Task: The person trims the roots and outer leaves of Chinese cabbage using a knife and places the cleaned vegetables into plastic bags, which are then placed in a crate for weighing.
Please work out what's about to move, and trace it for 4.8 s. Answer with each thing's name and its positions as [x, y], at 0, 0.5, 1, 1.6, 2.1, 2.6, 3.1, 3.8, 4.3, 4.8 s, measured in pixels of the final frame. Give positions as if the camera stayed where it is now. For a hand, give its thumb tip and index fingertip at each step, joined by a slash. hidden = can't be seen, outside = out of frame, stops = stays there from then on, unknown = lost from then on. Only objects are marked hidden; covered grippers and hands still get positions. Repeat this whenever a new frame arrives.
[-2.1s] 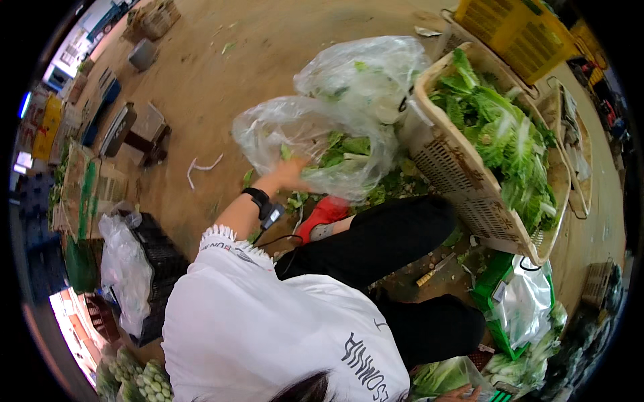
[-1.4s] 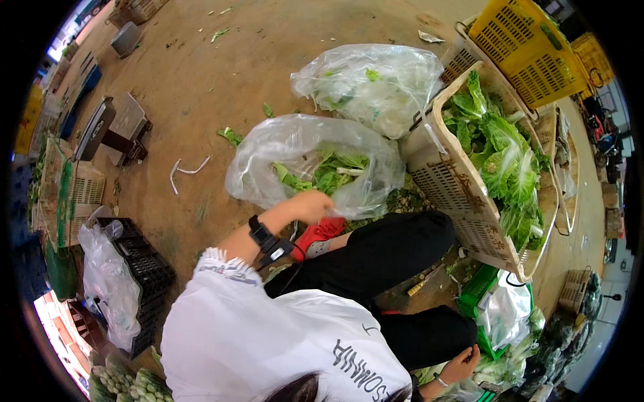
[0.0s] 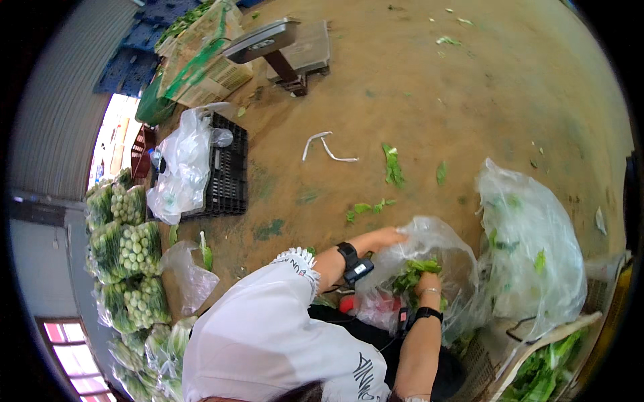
clear plastic bag: [423, 276] [429, 271] [443, 274] [444, 203] [431, 207] [437, 222] [456, 222] stops
handful of loose cabbage leaves: [416, 274] [431, 254] [450, 287] hidden [538, 395] hidden hidden hidden hidden hidden
left hand: [407, 236]/[406, 240] [410, 226]/[417, 232] [441, 232]/[459, 225] [406, 154]/[410, 139] [415, 214]/[418, 180] [418, 260]/[431, 241] [546, 299]/[560, 288] [548, 313]/[561, 310] [548, 303]/[561, 300] [554, 271]/[564, 267]
right hand: [422, 285]/[423, 273] [440, 272]/[447, 245] [452, 305]/[463, 301] unknown

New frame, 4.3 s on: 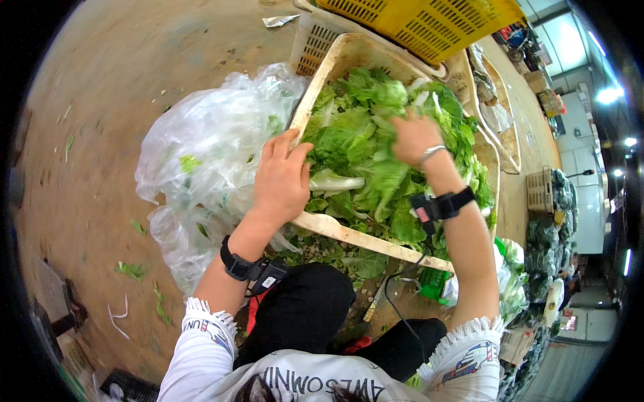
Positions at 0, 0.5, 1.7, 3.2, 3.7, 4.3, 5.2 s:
left hand: [300, 166]/[306, 144] [284, 136]/[288, 117] [474, 221]/[495, 194] [448, 193]/[461, 189] [385, 189]/[389, 168] [441, 181]/[449, 185] [443, 233]/[446, 225]
right hand: [384, 147]/[373, 120] [418, 268]/[432, 238] [431, 347]/[428, 340] [442, 303]/[439, 296] [405, 332]/[398, 327] [385, 342]/[375, 338] [392, 347]/[388, 341]

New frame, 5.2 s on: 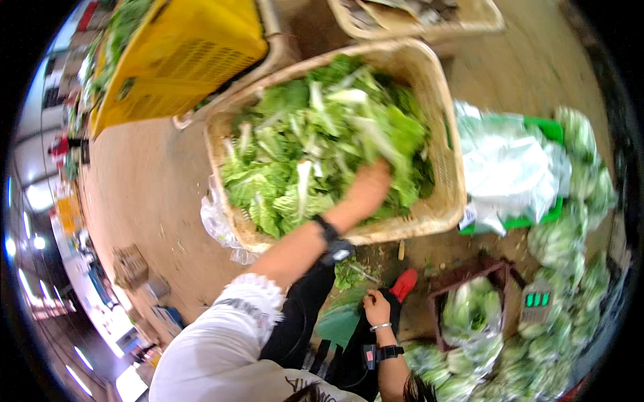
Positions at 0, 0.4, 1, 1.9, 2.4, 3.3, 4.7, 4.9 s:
small Chinese cabbage head: hidden hidden hidden hidden hidden hidden [135, 1] [94, 17]
wire handle of yellow crate: hidden [153, 40] [153, 40] [155, 53] [124, 55] hidden hidden hidden
left hand: [387, 196]/[395, 181] [321, 205]/[331, 186] [126, 96]/[130, 100] [128, 100]/[131, 105] [119, 98]/[123, 99] [185, 15]/outside [129, 23]/[140, 13] [97, 35]/[105, 20]
right hand: [367, 300]/[370, 294] [353, 290]/[356, 285] [199, 146]/[208, 128] outside [141, 14]/[150, 6] [155, 44]/[169, 39] [159, 44]/[170, 41] [157, 38]/[169, 36]

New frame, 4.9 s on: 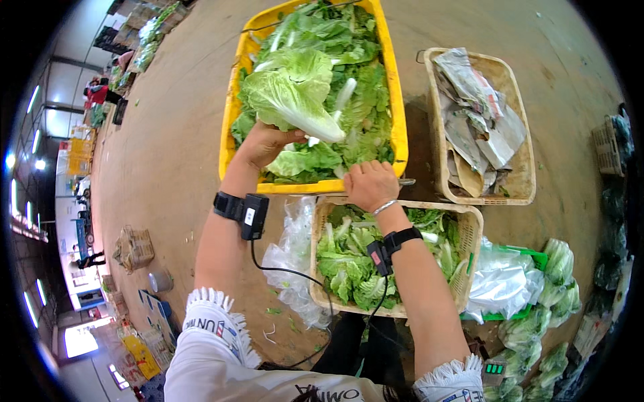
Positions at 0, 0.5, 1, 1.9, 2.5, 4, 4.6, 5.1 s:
small Chinese cabbage head: [292, 95] [345, 236] [339, 287] [373, 325] [384, 343] [381, 339] [376, 321] [372, 343]
knife with yellow handle: [411, 317] [411, 317] [411, 317] [411, 317] [411, 317] [410, 341] [396, 317] [409, 320]
left hand: [304, 135]/[304, 110] [316, 250]/[326, 224] [339, 268]/[346, 246] [367, 296]/[388, 293] [396, 337]/[394, 308] [394, 339]/[391, 329] [388, 321]/[383, 310] [384, 345]/[386, 330]
right hand: [352, 172]/[362, 176] [361, 209]/[344, 196] [347, 280]/[358, 236] [383, 337]/[396, 317] [388, 346]/[400, 328] [406, 343]/[412, 339] [399, 323]/[405, 323] [391, 336]/[392, 324]

